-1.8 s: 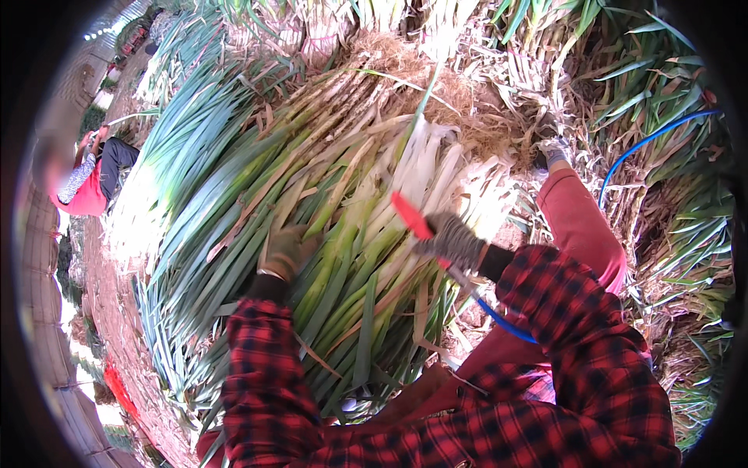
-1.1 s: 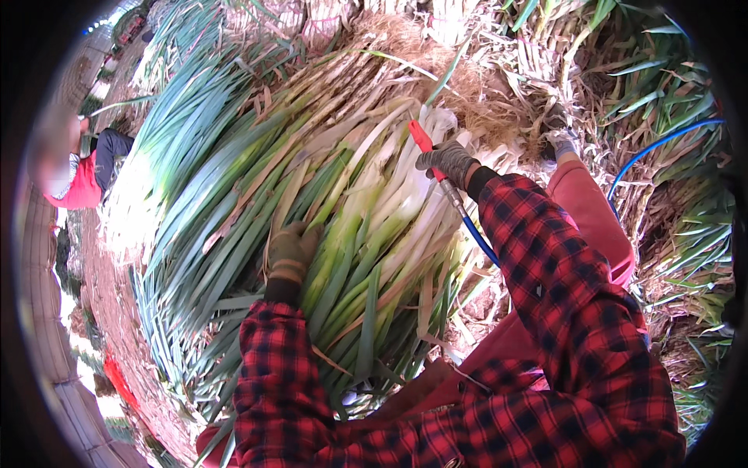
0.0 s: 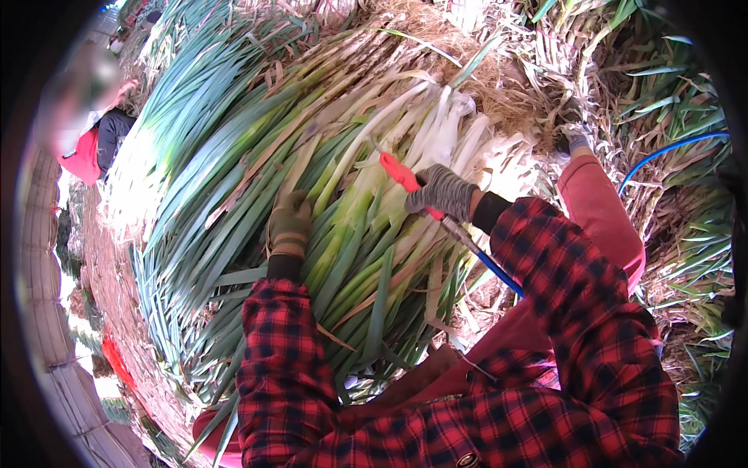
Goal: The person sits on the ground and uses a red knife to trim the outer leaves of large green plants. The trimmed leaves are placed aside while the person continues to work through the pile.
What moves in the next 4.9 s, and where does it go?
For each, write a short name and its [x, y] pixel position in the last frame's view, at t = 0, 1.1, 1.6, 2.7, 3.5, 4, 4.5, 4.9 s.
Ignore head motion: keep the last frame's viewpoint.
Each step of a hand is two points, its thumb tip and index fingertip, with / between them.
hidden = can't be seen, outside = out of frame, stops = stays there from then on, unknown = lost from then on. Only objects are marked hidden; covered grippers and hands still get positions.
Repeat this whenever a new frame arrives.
red air gun with blue hose: [403, 178] [451, 213] [483, 197] [452, 174] [415, 226] [437, 154] [431, 123] [447, 128]
small handful of leeks: [333, 178] [363, 171] hidden hidden hidden hidden hidden hidden
small handful of leeks: hidden [298, 114] [337, 161] [361, 205] [335, 195] [343, 196] [342, 194] [351, 200]
left hand: [307, 200]/[303, 195] [285, 157]/[282, 138] [318, 203]/[300, 183] [339, 233]/[328, 234] [325, 218]/[302, 209] [324, 223]/[305, 211] [326, 224]/[310, 205] [352, 230]/[332, 207]
right hand: [405, 209]/[414, 203] [464, 258]/[459, 224] [477, 236]/[478, 223] [452, 201]/[460, 193] [424, 264]/[430, 248] [438, 183]/[447, 179] [432, 148]/[440, 146] [442, 157]/[453, 154]

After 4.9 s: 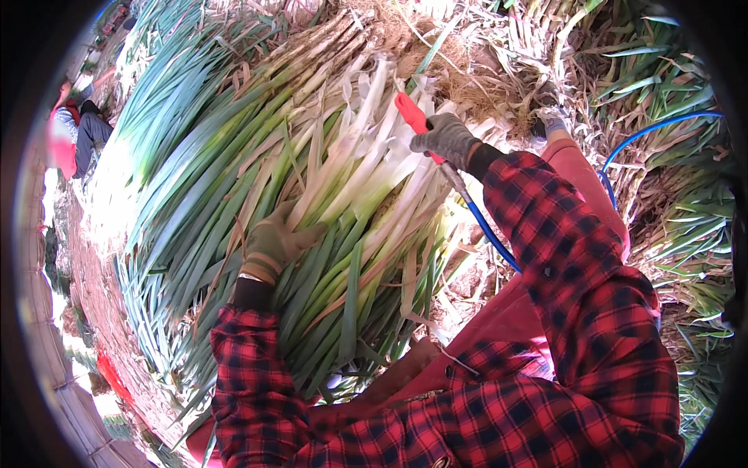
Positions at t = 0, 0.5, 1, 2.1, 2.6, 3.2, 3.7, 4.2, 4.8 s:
red air gun with blue hose: [414, 117] [537, 145] [521, 215] stops
thin leek: hidden hidden [300, 118] [166, 305] [142, 447] hidden hidden hidden hidden
large bundle of peeled leeks: [368, 222] [368, 222] [368, 222] [368, 222] [368, 222] [348, 209] [389, 218] [385, 206] [403, 217]
left hand: [322, 227]/[302, 205] [309, 181]/[293, 158] [312, 135]/[302, 129] [189, 318]/[174, 320] [129, 447]/[137, 436] [203, 297]/[164, 272] [369, 224]/[313, 169] [358, 205]/[303, 162] [393, 242]/[357, 205]
right hand: [412, 147]/[423, 143] [525, 157]/[540, 163] [385, 161]/[379, 140] [406, 203]/[391, 155] [410, 213]/[384, 170] [408, 226]/[398, 201] [454, 212]/[452, 220] [438, 204]/[442, 206] [459, 201]/[449, 202]

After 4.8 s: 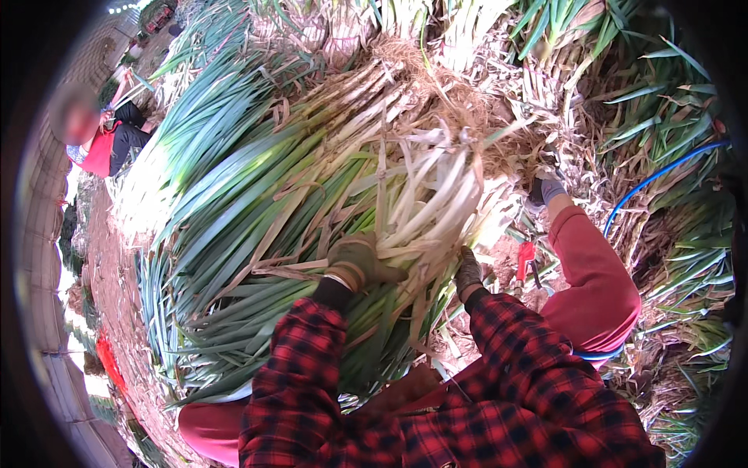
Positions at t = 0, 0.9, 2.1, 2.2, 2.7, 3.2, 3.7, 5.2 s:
large bundle of peeled leeks: [411, 255] [413, 242] [409, 255] [405, 253] [354, 233] [401, 254] [408, 251] [135, 431]
left hand: [400, 276]/[372, 241] [401, 251]/[373, 232] [399, 278]/[378, 254] [390, 277]/[374, 251] [330, 263]/[335, 235] [393, 257]/[370, 241] [394, 241]/[370, 228] unknown
right hand: [466, 244]/[457, 245] [455, 237]/[447, 235] [475, 233]/[454, 227] [473, 232]/[449, 225] [389, 236]/[390, 235] [454, 237]/[443, 236] [473, 223]/[472, 214] unknown

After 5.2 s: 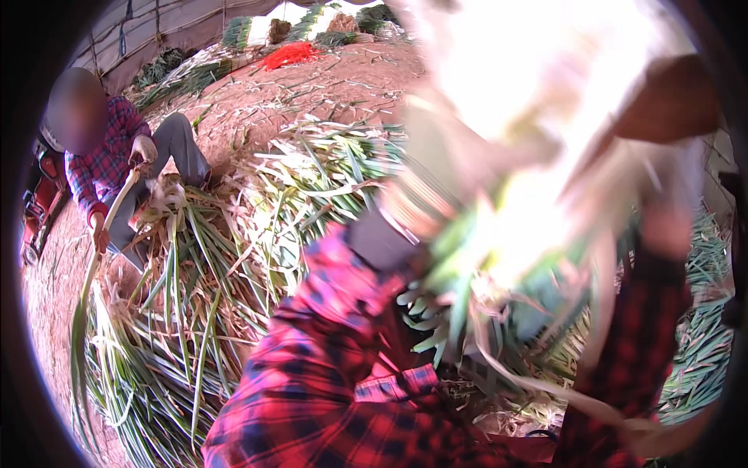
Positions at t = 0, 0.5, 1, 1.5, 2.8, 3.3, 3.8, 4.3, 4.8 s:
large bundle of peeled leeks: [532, 199] [383, 158] hidden hidden hidden hidden hidden hidden hidden
small bundle of leeks: hidden hidden [507, 395] [519, 397] [521, 416] [535, 420] [622, 380] [446, 138] hidden
left hand: [569, 138]/[541, 87] [360, 167]/[346, 159] [505, 322]/[504, 315] [545, 384]/[552, 375] [525, 428]/[535, 408] [535, 428]/[565, 405] [586, 398]/[608, 353] [435, 108]/[431, 104] [487, 227]/[492, 221]
right hand: [621, 46]/[593, 20] [475, 332]/[480, 312] [483, 418]/[484, 420] [524, 409]/[521, 411] [542, 428]/[534, 416] [556, 431]/[553, 419] [646, 376]/[643, 354] [496, 228]/[523, 174] [519, 447]/[528, 451]

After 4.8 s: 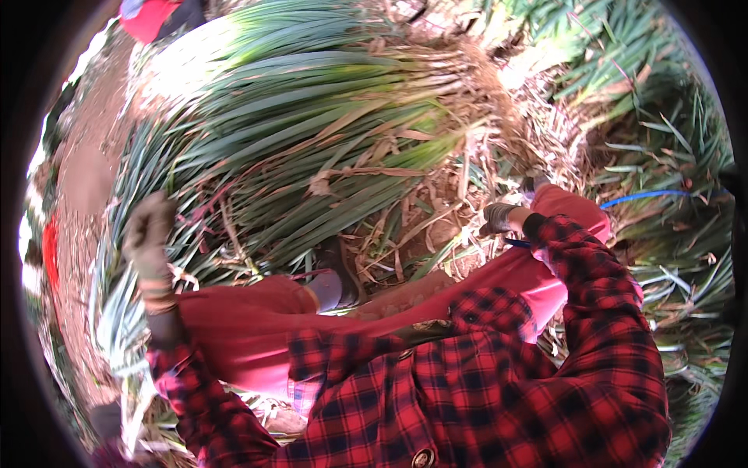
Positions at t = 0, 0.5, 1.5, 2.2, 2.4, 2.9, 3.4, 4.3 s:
red air gun with blue hose: hidden hidden [456, 176] [488, 155] [477, 160] [483, 176] [482, 176] [466, 181]
single leek: hidden hidden [434, 145] [455, 144] [436, 189] [466, 187] stops
small handful of leeks: hidden hidden hidden hidden hidden [451, 145] [437, 155] [429, 153]
left hand: [163, 219]/[162, 207] [420, 273]/[410, 266] [398, 236]/[392, 231] [422, 169]/[420, 155] [390, 236]/[386, 222] [415, 177]/[416, 161] [409, 179]/[401, 162] [409, 170]/[398, 163]
right hand: [473, 234]/[486, 223] [501, 250]/[497, 236] [455, 200]/[458, 188] [482, 183]/[486, 166] [471, 190]/[474, 172] [473, 202]/[475, 192] [470, 203]/[471, 195] [456, 213]/[458, 206]

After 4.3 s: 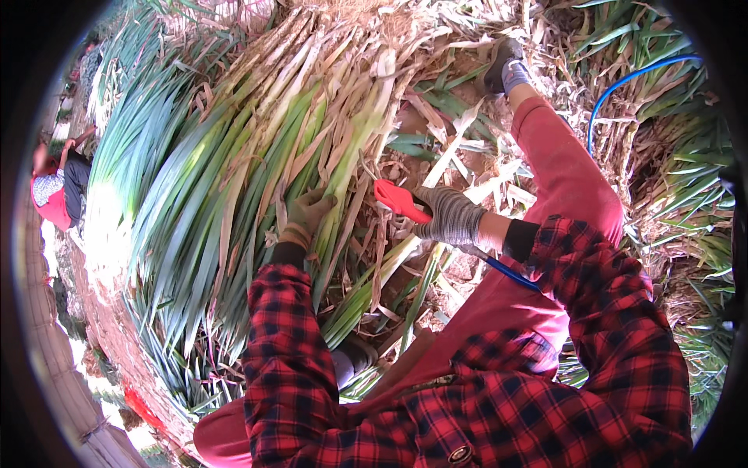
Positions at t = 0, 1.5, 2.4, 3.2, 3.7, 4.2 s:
red air gun with blue hose: [401, 201] [411, 214] [415, 130] [411, 201] [400, 186] [402, 193]
small handful of leeks: [337, 187] [351, 177] [354, 180] [385, 236] stops
small handful of leeks: hidden hidden hidden [346, 175] [332, 190] [336, 181]
left hand: [338, 202]/[326, 192] [356, 198]/[338, 182] [350, 198]/[336, 185] [359, 211]/[349, 203] [355, 222]/[341, 209] [333, 203]/[323, 191]
right hand: [414, 241]/[415, 219] [428, 241]/[424, 214] [429, 157]/[432, 145] [428, 231]/[427, 212] [418, 222]/[411, 190] [415, 231]/[411, 209]

